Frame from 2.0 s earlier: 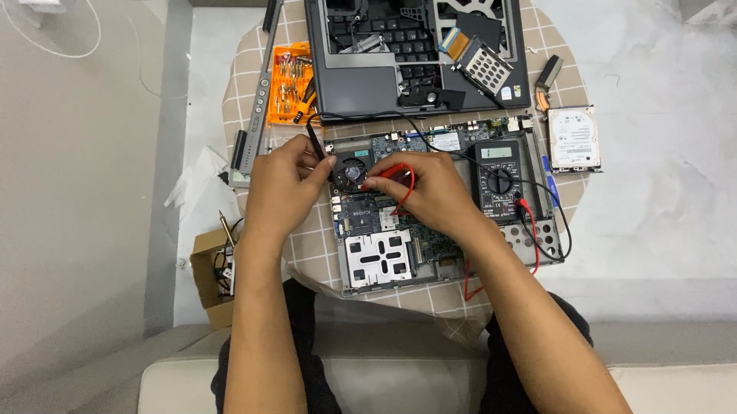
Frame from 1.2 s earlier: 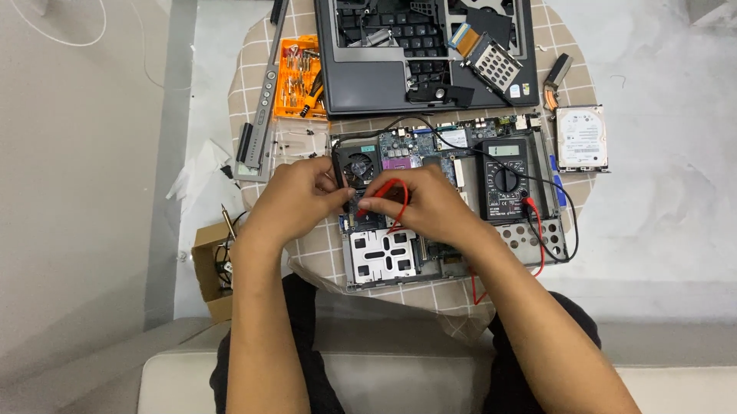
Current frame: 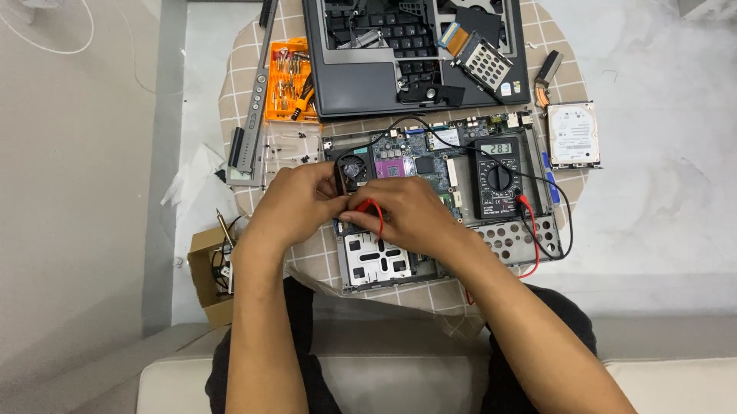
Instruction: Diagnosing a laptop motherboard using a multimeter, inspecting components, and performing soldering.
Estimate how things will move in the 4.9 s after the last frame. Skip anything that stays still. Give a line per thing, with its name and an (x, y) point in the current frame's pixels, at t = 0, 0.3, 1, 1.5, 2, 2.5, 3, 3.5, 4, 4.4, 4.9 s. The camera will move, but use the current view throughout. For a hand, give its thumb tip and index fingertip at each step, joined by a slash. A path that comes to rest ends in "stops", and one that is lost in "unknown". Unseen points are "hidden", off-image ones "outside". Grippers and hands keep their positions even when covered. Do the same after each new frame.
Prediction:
black multimeter probe: (341, 182) (340, 181) (339, 181) (339, 182) (340, 167) (399, 206) stops
red multimeter probe: (363, 207) (362, 206) (363, 206) (363, 205) (416, 160) (436, 214) stops
left hand: (341, 207)/(341, 197) (341, 206)/(341, 197) (341, 207)/(343, 198) (341, 209)/(341, 199) (351, 187)/(345, 180) (407, 228)/(402, 218) (411, 232)/(409, 222) (409, 233)/(409, 221) (406, 229)/(406, 217) stops
right hand: (351, 215)/(354, 211) (351, 214)/(352, 212) (353, 214)/(353, 212) (351, 214)/(352, 212) (400, 162)/(401, 169) (425, 226)/(430, 221) (424, 221)/(429, 220) (421, 223)/(425, 222) stops

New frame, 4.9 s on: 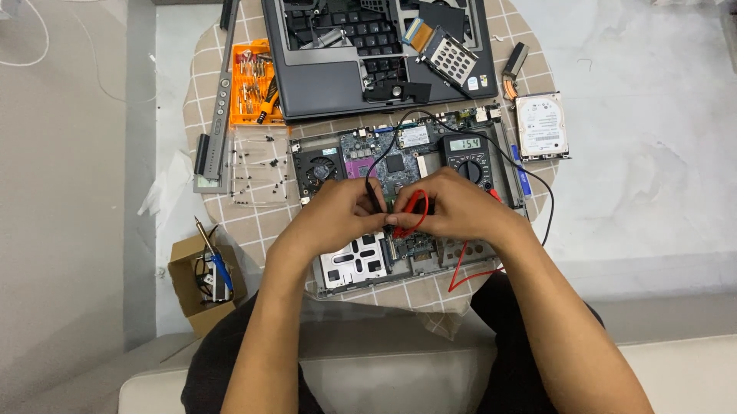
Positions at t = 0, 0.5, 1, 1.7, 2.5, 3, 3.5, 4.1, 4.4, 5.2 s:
black multimeter probe: (374, 199) (374, 198) (375, 199) (376, 199) (375, 195) (362, 147) (385, 117) (385, 118) (385, 125) (357, 119)
red multimeter probe: (408, 210) (407, 211) (408, 209) (408, 209) (413, 202) (472, 137) (476, 150) (487, 142) (479, 131) (512, 112)
left hand: (385, 223)/(380, 211) (384, 223)/(380, 211) (387, 223)/(380, 211) (388, 220)/(381, 211) (385, 218)/(381, 208) (375, 163)/(371, 151) (397, 132)/(396, 113) (387, 121)/(393, 116) (384, 126)/(393, 121) (374, 121)/(365, 110)
right hand: (395, 223)/(400, 220) (395, 223)/(400, 220) (397, 223)/(400, 222) (397, 223)/(402, 222) (400, 212)/(401, 213) (469, 127)/(464, 136) (466, 149)/(459, 129) (480, 141)/(455, 125) (470, 136)/(449, 120) (506, 111)/(492, 102)

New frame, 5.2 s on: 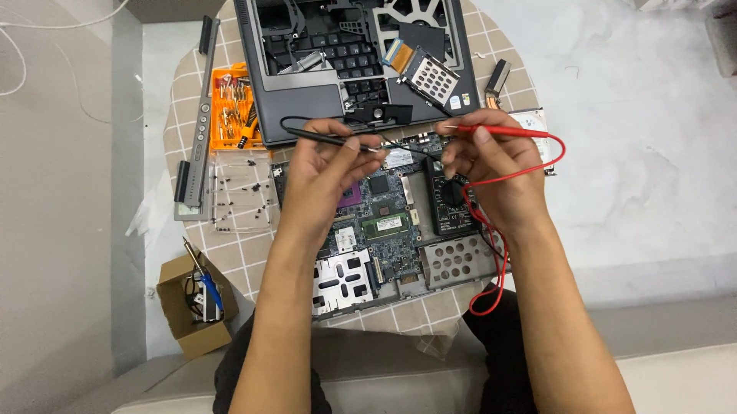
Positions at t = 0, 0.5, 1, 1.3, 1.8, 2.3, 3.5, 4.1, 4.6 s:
black multimeter probe: (334, 140) (350, 154) (344, 149) (337, 144) (349, 153) (350, 143) (382, 157) (388, 160) (382, 165)
red multimeter probe: (489, 130) (442, 146) (415, 161) (434, 148) (414, 136) (442, 131) (427, 155) (419, 161) (406, 176)
left hand: (352, 142)/(342, 131) (363, 166)/(366, 144) (357, 165)/(360, 153) (352, 157)/(354, 146) (368, 134)/(363, 133) (376, 143)/(371, 138) (391, 165)/(395, 160) (392, 171)/(399, 162) (390, 174)/(401, 160)
right hand: (483, 129)/(470, 120) (424, 151)/(417, 143) (393, 172)/(393, 154) (420, 151)/(415, 138) (406, 140)/(398, 120) (432, 133)/(430, 124) (418, 149)/(417, 155) (409, 160)/(409, 156) (398, 164)/(405, 166)

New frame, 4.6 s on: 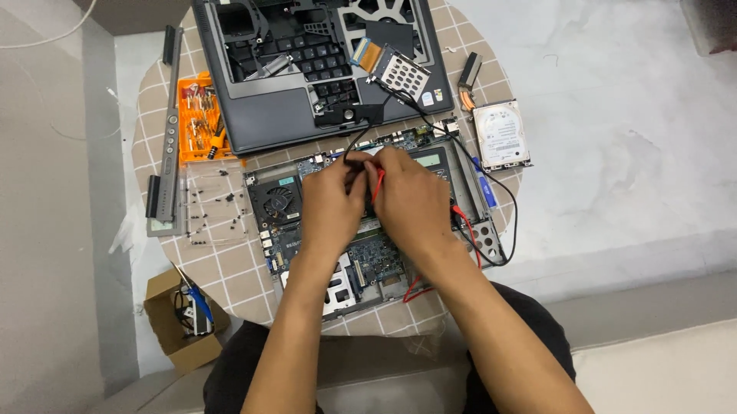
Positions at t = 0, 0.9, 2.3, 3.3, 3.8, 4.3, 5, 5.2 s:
black multimeter probe: (355, 168) (337, 160) (351, 167) (342, 170) stops
red multimeter probe: (379, 177) (401, 158) (386, 167) (369, 186) (367, 188) (373, 192) stops
left hand: (363, 176)/(374, 162) (349, 170)/(355, 159) (357, 179)/(363, 168) (354, 183)/(362, 169) (357, 181)/(363, 170) stops
right hand: (370, 166)/(378, 168) (389, 152)/(392, 158) (374, 167)/(375, 167) (367, 177)/(373, 178) (362, 179)/(373, 185) (372, 196)/(382, 201) (380, 197)/(384, 195) (379, 199)/(383, 197)

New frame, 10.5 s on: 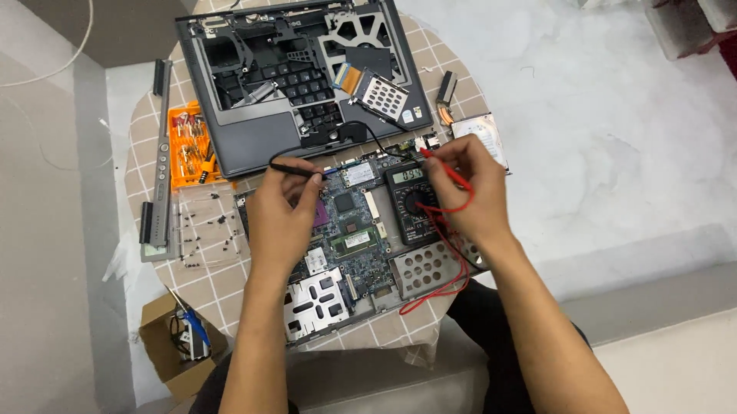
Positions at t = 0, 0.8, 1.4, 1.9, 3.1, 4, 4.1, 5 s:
black multimeter probe: (296, 170) (352, 151) (388, 140) (392, 139) (281, 159) (279, 237) (286, 237) (304, 208)
red multimeter probe: (443, 167) (448, 131) (449, 132) (446, 134) (376, 159) (326, 229) (326, 235) (371, 184)
left hand: (315, 180)/(314, 169) (367, 159)/(368, 149) (398, 146)/(401, 140) (400, 146)/(404, 140) (297, 168)/(296, 164) (286, 253)/(285, 240) (296, 254)/(293, 242) (312, 218)/(316, 218)
right hand: (430, 163)/(437, 156) (445, 123)/(439, 129) (439, 126)/(440, 133) (437, 128)/(436, 133) (367, 161)/(369, 161) (320, 239)/(320, 239) (321, 246)/(323, 243) (362, 185)/(364, 186)

